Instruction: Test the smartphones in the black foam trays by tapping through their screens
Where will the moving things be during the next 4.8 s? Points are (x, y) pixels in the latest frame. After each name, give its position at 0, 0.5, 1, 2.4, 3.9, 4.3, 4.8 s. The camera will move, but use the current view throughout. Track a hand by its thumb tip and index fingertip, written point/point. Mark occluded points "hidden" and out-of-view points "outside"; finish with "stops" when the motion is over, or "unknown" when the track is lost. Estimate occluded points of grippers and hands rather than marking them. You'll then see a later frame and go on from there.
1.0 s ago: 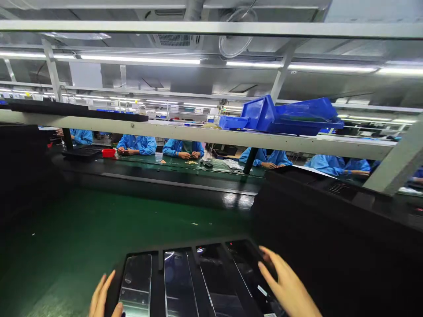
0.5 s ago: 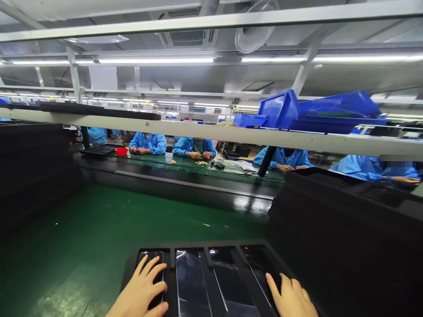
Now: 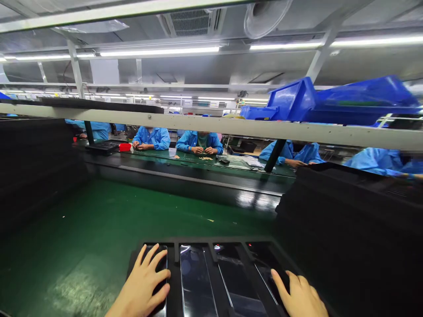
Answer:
black foam tray with four smartphones: (214, 287) (223, 298) stops
left hand: (165, 284)/(170, 280) (180, 291)/(186, 276) (214, 284)/(213, 278) (163, 258)/(168, 249) outside/(131, 284) outside/(130, 283) outside/(129, 284)

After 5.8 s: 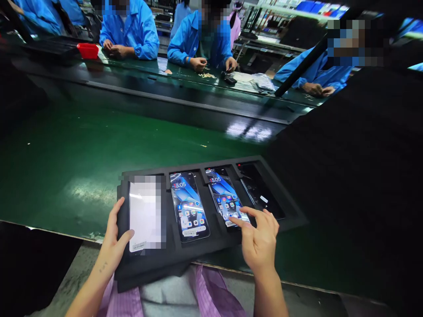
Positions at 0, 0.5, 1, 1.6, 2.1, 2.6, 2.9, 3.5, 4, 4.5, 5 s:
left hand: (130, 225)/(122, 200) (133, 234)/(122, 203) (143, 246)/(159, 231) (134, 230)/(143, 212) (130, 238)/(123, 204) (131, 234)/(122, 204) (132, 232)/(123, 203) (132, 226)/(122, 199) (133, 234)/(124, 200) (132, 228)/(126, 200) (192, 249)/(187, 225)
right hand: (244, 222)/(226, 220) (210, 233)/(193, 229) (224, 226)/(207, 221) (256, 222)/(241, 215) (183, 237)/(169, 234) (163, 237)/(152, 236) (163, 236)/(153, 234) (156, 239)/(147, 229) (160, 238)/(154, 234) (200, 227)/(185, 219) (216, 223)/(203, 222)

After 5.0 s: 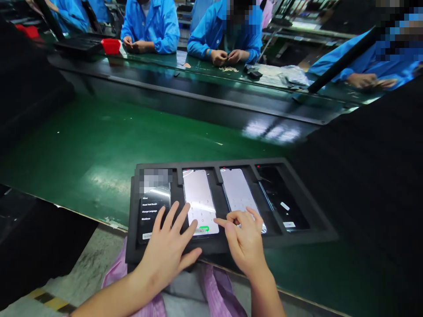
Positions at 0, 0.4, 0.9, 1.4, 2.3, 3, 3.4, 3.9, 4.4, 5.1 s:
left hand: (201, 247)/(197, 222) (202, 247)/(197, 223) (200, 244)/(197, 216) (201, 244)/(199, 217) (230, 253)/(225, 228) (256, 246)/(248, 220) (256, 246)/(243, 215) (255, 245)/(241, 211) (255, 246)/(243, 214) (255, 247)/(241, 219)
right hand: (228, 223)/(214, 222) (228, 222)/(213, 219) (215, 224)/(203, 215) (227, 223)/(212, 220) (280, 221)/(256, 216) (279, 221)/(258, 217) (278, 220)/(256, 214) (281, 223)/(257, 212) (279, 222)/(256, 214) (277, 221)/(256, 217)

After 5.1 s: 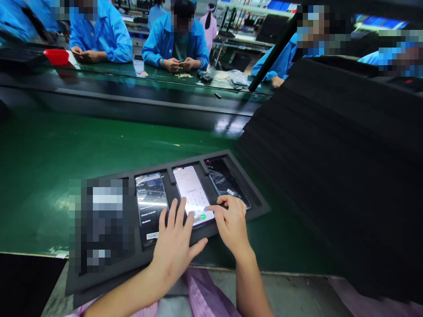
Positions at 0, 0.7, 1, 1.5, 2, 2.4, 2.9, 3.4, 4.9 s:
left hand: (204, 236)/(192, 213) (100, 244)/(110, 230) (85, 245)/(95, 230) (84, 241)/(93, 221) (86, 200)/(77, 182) (96, 201)/(89, 176) (93, 195)/(88, 176) (92, 223)/(86, 200) (91, 227)/(87, 205)
right hand: (218, 208)/(204, 208) (169, 218)/(160, 215) (157, 217)/(152, 213) (196, 201)/(189, 201) (164, 193)/(162, 189) (155, 184)/(151, 185) (181, 174)/(173, 178) (197, 195)/(187, 193) (202, 199)/(194, 191)

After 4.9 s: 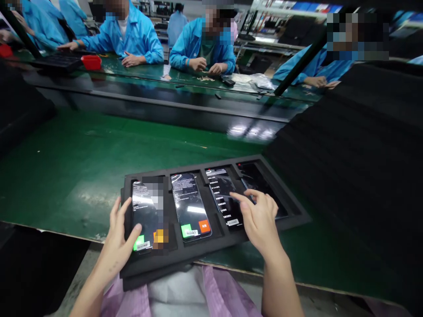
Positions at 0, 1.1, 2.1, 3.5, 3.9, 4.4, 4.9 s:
left hand: (136, 219)/(130, 198) (130, 218)/(134, 204) (129, 221)/(124, 202) (131, 223)/(139, 211) (131, 223)/(136, 208) (133, 232)/(123, 205) (133, 233)/(125, 207)
right hand: (243, 202)/(230, 194) (193, 226)/(183, 217) (234, 194)/(224, 190) (204, 202)/(194, 198) (217, 197)/(206, 193) (242, 213)/(226, 210) (220, 232)/(205, 227)

